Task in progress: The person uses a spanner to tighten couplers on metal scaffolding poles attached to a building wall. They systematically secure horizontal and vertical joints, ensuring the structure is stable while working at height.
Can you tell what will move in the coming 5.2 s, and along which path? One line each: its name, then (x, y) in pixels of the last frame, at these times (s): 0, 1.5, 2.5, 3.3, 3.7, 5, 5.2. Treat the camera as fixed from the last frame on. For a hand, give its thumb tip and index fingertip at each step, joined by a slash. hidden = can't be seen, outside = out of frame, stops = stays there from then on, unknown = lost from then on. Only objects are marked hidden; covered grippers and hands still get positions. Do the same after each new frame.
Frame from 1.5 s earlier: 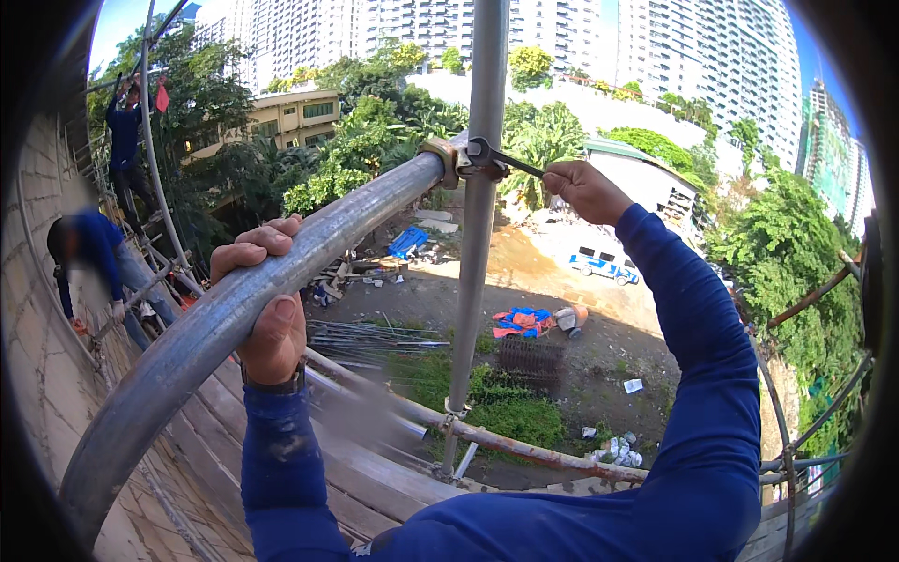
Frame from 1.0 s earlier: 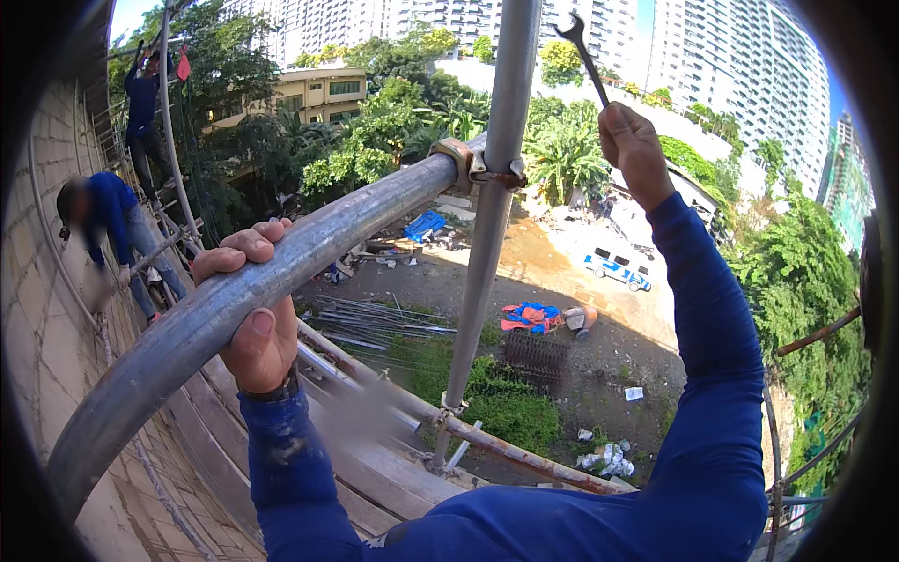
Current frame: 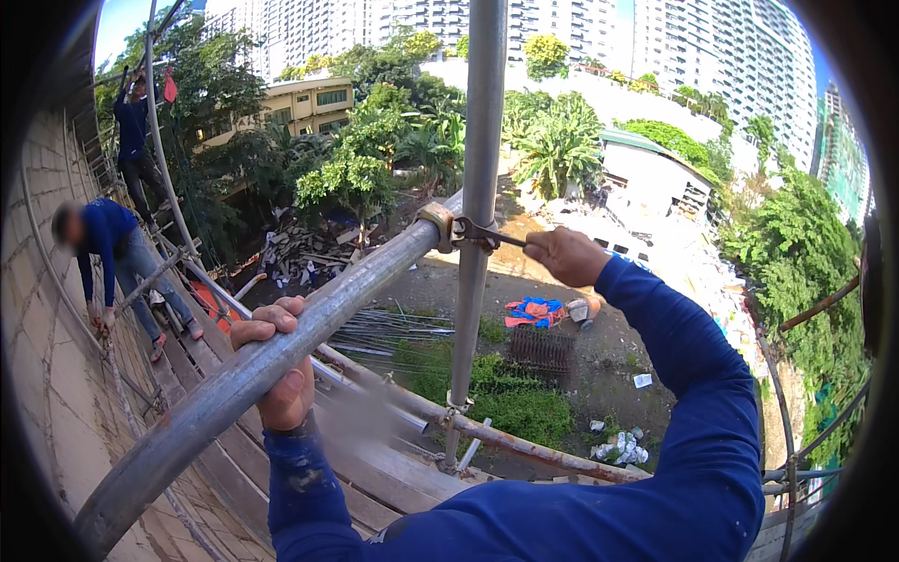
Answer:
right hand: (538, 224)/(552, 240) (152, 552)/(85, 470) unknown

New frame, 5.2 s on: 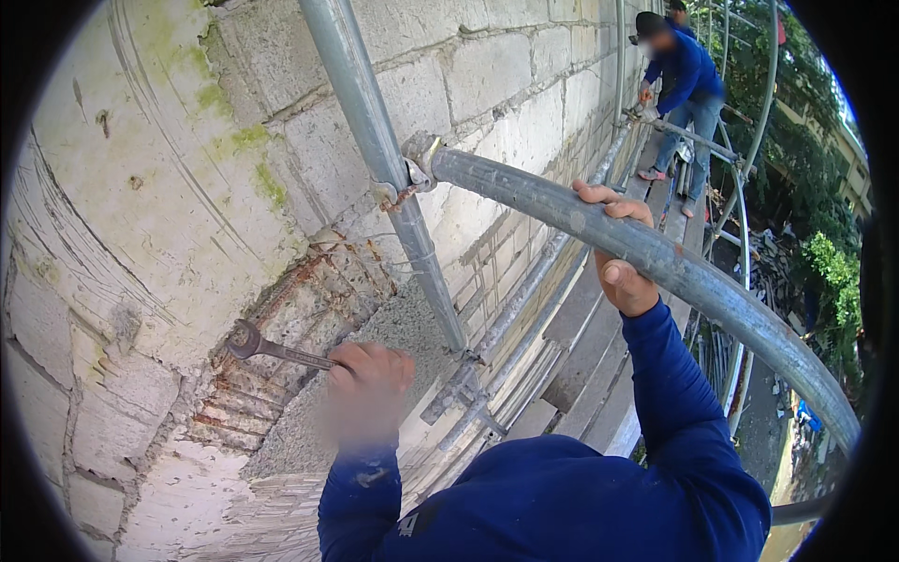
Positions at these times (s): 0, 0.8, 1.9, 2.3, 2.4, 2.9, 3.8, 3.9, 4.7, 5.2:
steel combination spanner: (301, 357) hidden (489, 369) (523, 371) (530, 391) (493, 394) (545, 382) (548, 376) (579, 364) (600, 353)
left hand: (328, 372)/(368, 380) outside (500, 401)/(492, 391) (526, 396)/(522, 384) (532, 413)/(527, 400) (492, 416)/(485, 409) (537, 397)/(541, 391) (531, 389)/(534, 382) (414, 276)/(397, 272) (363, 279)/(376, 280)
right hand: (608, 277)/(614, 209) (618, 278)/(618, 195) (622, 275)/(621, 193) (626, 272)/(623, 189) (624, 273)/(620, 189) (625, 271)/(624, 189) (524, 380)/(505, 377) (534, 363)/(511, 375) (564, 352)/(549, 369) (586, 342)/(572, 361)

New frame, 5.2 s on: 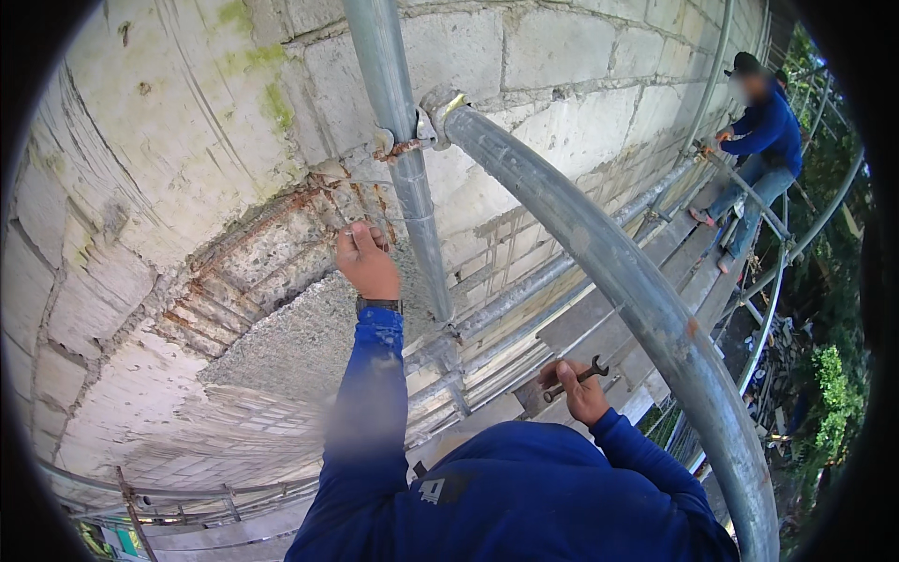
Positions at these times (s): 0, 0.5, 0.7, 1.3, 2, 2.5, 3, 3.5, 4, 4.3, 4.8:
steel combination spanner: (575, 381) (576, 369) (568, 370) (567, 377) (477, 310) (407, 249) (412, 252) (411, 238) (421, 242) (421, 259) (412, 249)
left hand: (357, 222)/(371, 226) (367, 239)/(366, 243) (391, 257)/(374, 244) (377, 246)/(370, 233) (373, 236)/(365, 233) (386, 235)/(374, 234) (374, 244)/(366, 239) (400, 246)/(390, 242) (402, 257)/(395, 235) (383, 262)/(379, 228) (383, 251)/(385, 236)
right hand: (564, 364)/(544, 377) (568, 352)/(548, 365) (557, 355)/(540, 367) (559, 363)/(540, 375) (451, 309)/(435, 307) (389, 233)/(375, 242) (392, 235)/(387, 254) (391, 233)/(389, 247) (407, 232)/(403, 255) (402, 242)/(394, 246) (391, 242)/(381, 245)

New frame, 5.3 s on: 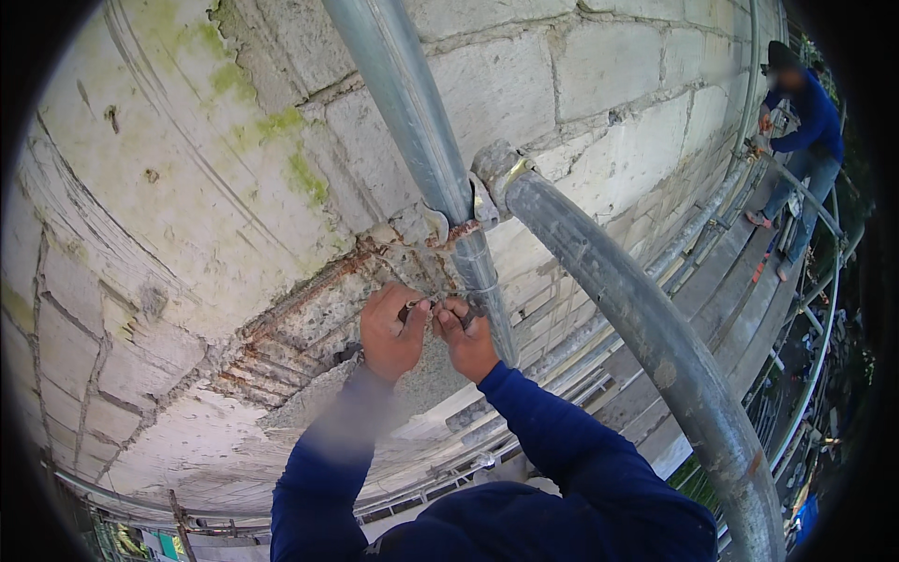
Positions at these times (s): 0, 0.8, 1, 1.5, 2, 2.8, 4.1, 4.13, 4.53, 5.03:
steel combination spanner: (468, 319) (419, 347) (428, 358) (481, 336) (554, 271) (619, 331) (694, 428) (698, 431) (686, 422) (550, 404)
thin metal tie wire: (435, 298) (438, 296) (444, 294) (446, 266) (468, 239) hidden hidden hidden hidden hidden
left hand: (424, 302)/(421, 304) (462, 351)/(464, 342) (461, 350)/(461, 331) (437, 269)/(451, 254) (441, 240)/(454, 245) (412, 295)/(418, 304) (476, 178)/(474, 160) (476, 176)/(474, 158) (467, 333)/(463, 304) (543, 426)/(552, 398)
right hand: (440, 312)/(433, 321) (396, 349)/(397, 358) (411, 361)/(415, 370) (459, 318)/(452, 317) (544, 275)/(550, 278) (642, 295)/(626, 296) (801, 399)/(763, 437) (801, 397)/(765, 434) (701, 399)/(674, 402) (530, 400)/(514, 378)

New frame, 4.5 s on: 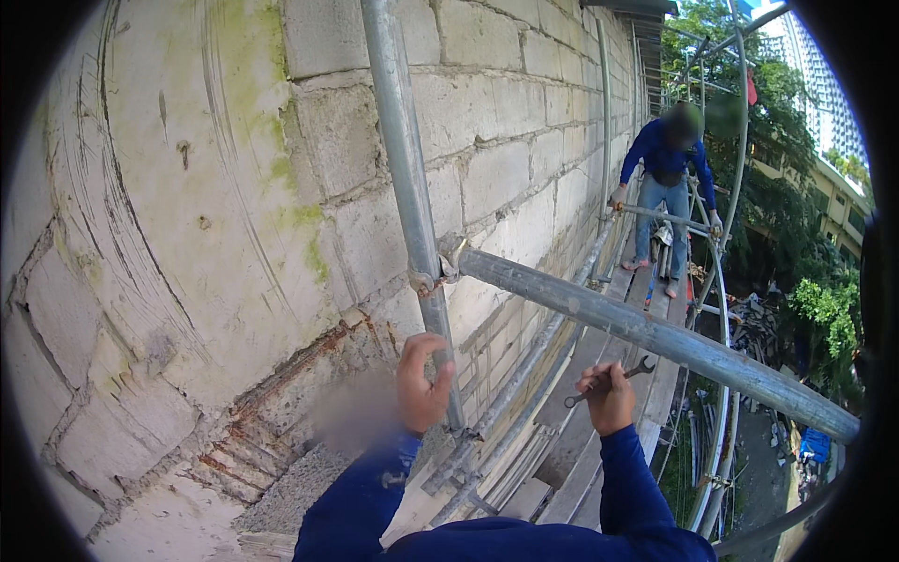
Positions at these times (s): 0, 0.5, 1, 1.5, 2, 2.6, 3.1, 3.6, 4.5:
steel combination spanner: (611, 381) (507, 405) (406, 336) (433, 347) (493, 382) (394, 327) (400, 318) (427, 336) (332, 238)
left hand: (440, 356)/(430, 341) (510, 425)/(507, 404) (410, 350)/(413, 344) (438, 351)/(443, 344) (450, 405)/(444, 402) (396, 339)/(406, 335) (398, 329)/(405, 329) (460, 367)/(443, 350) (342, 241)/(341, 249)
right hand: (613, 362)/(595, 372) (493, 401)/(474, 398) (561, 346)/(560, 288) (524, 369)/(513, 345) (515, 376)/(509, 373) (564, 340)/(566, 286) (568, 343)/(576, 298) stops

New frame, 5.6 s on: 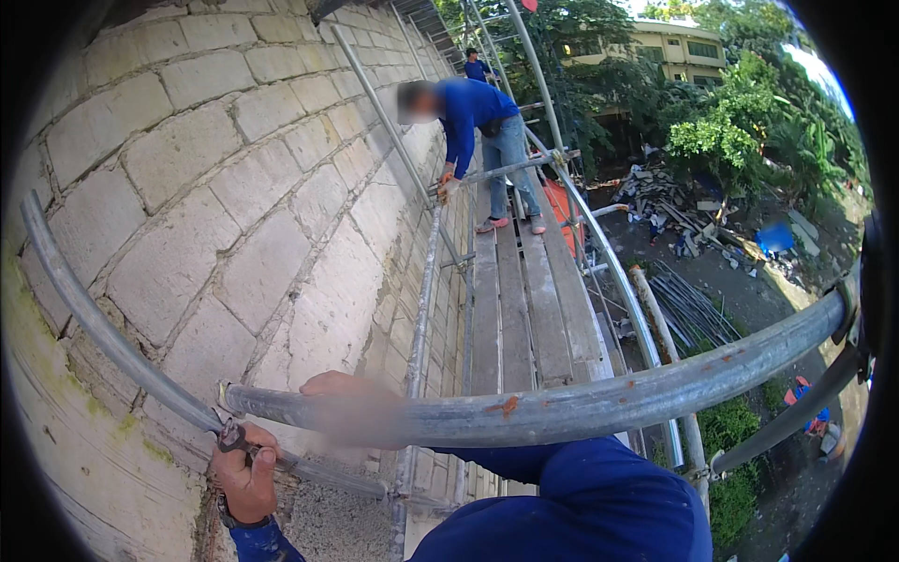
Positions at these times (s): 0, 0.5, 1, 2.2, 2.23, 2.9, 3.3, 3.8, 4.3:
steel combination spanner: (240, 443) (487, 507) (666, 486) hidden hidden hidden hidden (847, 390) hidden
left hand: (266, 449)/(271, 446) (460, 527)/(472, 525) (515, 477)/(545, 453) (523, 435)/(547, 345) (517, 422)/(543, 346) (560, 401)/(558, 360) (552, 416)/(548, 365) (526, 441)/(522, 395) (542, 426)/(550, 374)
right hand: (330, 430)/(316, 410) (458, 472)/(440, 485) (691, 464)/(665, 471) unknown

